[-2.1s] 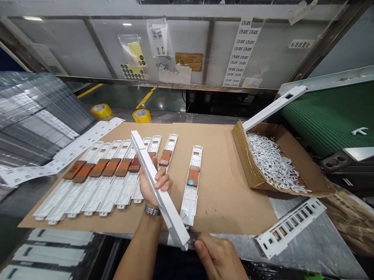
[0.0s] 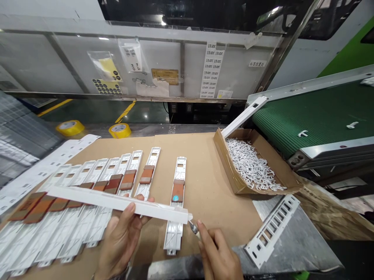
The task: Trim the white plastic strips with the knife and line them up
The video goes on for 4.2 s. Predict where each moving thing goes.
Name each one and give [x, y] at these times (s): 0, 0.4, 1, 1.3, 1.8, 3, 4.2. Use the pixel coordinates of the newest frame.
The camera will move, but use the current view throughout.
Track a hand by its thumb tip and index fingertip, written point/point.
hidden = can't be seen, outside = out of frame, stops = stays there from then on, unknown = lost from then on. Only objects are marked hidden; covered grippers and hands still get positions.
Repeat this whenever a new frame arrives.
white plastic strip: [122, 204] [119, 205] [140, 229] [121, 220] [143, 193] [145, 196] [145, 195]
metal utility knife: [195, 229] [195, 229] [221, 215] [218, 216] [193, 228] [178, 255] [177, 255]
left hand: [137, 201]/[136, 200] [136, 202]/[135, 197] [142, 218]/[156, 228] [126, 204]/[147, 205] [151, 191]/[148, 190] [153, 198]/[150, 189] [154, 198]/[152, 186]
right hand: [204, 244]/[200, 221] [207, 242]/[202, 220] [210, 217]/[212, 191] [203, 216]/[198, 209] [195, 234]/[185, 234] [180, 250]/[189, 271] [180, 250]/[188, 270]

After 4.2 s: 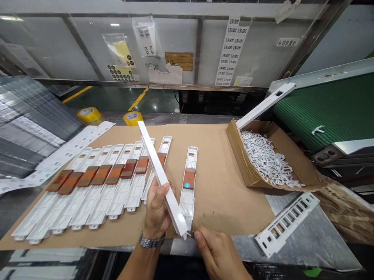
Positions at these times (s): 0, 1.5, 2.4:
white plastic strip: [162, 179] [164, 176] [147, 175]
metal utility knife: [192, 236] [191, 240] [203, 216]
left hand: [171, 182]/[168, 171] [173, 180]/[169, 170] [170, 184]/[152, 176]
right hand: [195, 231]/[202, 250] [191, 241]/[199, 258] [206, 226]/[202, 209]

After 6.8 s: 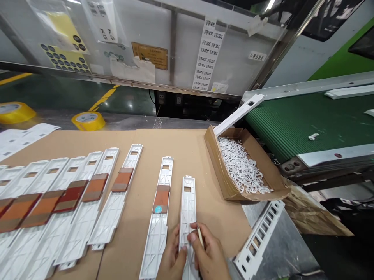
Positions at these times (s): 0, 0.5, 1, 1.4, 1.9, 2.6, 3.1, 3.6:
white plastic strip: [188, 237] [188, 232] [187, 229] [190, 225] [186, 232] [170, 250] [162, 255] [170, 233]
metal utility knife: [200, 237] [208, 218] [208, 219] [203, 221] [210, 228] [193, 242] [185, 244] [198, 235]
left hand: [185, 241]/[184, 223] [182, 249]/[177, 225] [184, 251]/[181, 226] [185, 255]/[182, 227] [180, 253]/[177, 223] [160, 261]/[168, 235] [155, 252]/[172, 236] [166, 258]/[165, 224]
right hand: [193, 230]/[189, 226] [205, 216]/[200, 210] [205, 214]/[202, 206] [195, 217]/[194, 208] [198, 228]/[200, 214] [178, 236]/[180, 221] [169, 240]/[173, 223] [191, 226]/[189, 214]

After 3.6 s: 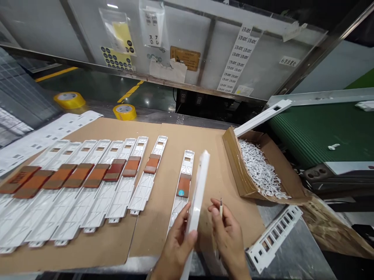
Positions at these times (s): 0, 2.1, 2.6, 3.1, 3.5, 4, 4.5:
white plastic strip: [195, 212] hidden hidden [204, 214] [204, 213] [208, 206] [201, 207]
metal utility knife: [220, 218] [222, 192] [225, 191] [226, 190] [225, 190] [268, 190] [267, 207]
right hand: [215, 209]/[211, 201] [215, 186]/[213, 191] [215, 189]/[216, 190] [216, 189]/[217, 190] [215, 187]/[216, 189] [263, 194]/[256, 184] [267, 211]/[260, 202]

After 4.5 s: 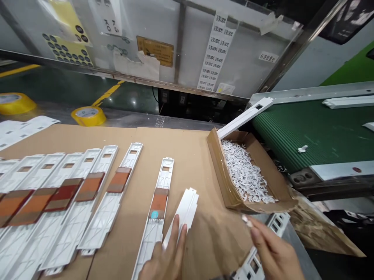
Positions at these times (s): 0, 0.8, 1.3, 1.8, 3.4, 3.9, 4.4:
white plastic strip: [177, 229] [182, 237] [182, 235] hidden hidden [147, 260] [125, 265]
metal utility knife: [251, 226] [199, 225] [198, 223] [201, 208] [199, 265] stops
orange block with blue sticker: [158, 204] [158, 204] [158, 204] [158, 204] [203, 251] [168, 250] outside
left hand: [165, 250]/[184, 227] [177, 256]/[186, 235] [176, 255]/[185, 234] unknown
right hand: [251, 231]/[243, 219] [190, 224]/[195, 228] [193, 220]/[196, 226] [199, 202]/[200, 200] outside/[201, 215] outside/[167, 204] outside/[117, 266]

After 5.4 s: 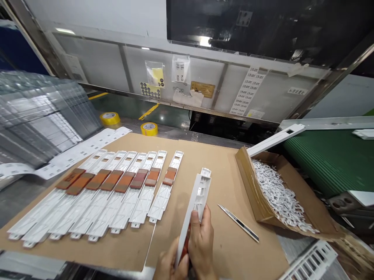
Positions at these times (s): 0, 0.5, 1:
white plastic strip: [189, 222] [187, 201] [179, 195]
orange block with blue sticker: [187, 241] [190, 187] [181, 181]
right hand: [195, 210]/[197, 199] [192, 169]/[194, 169] [186, 166]/[189, 165]

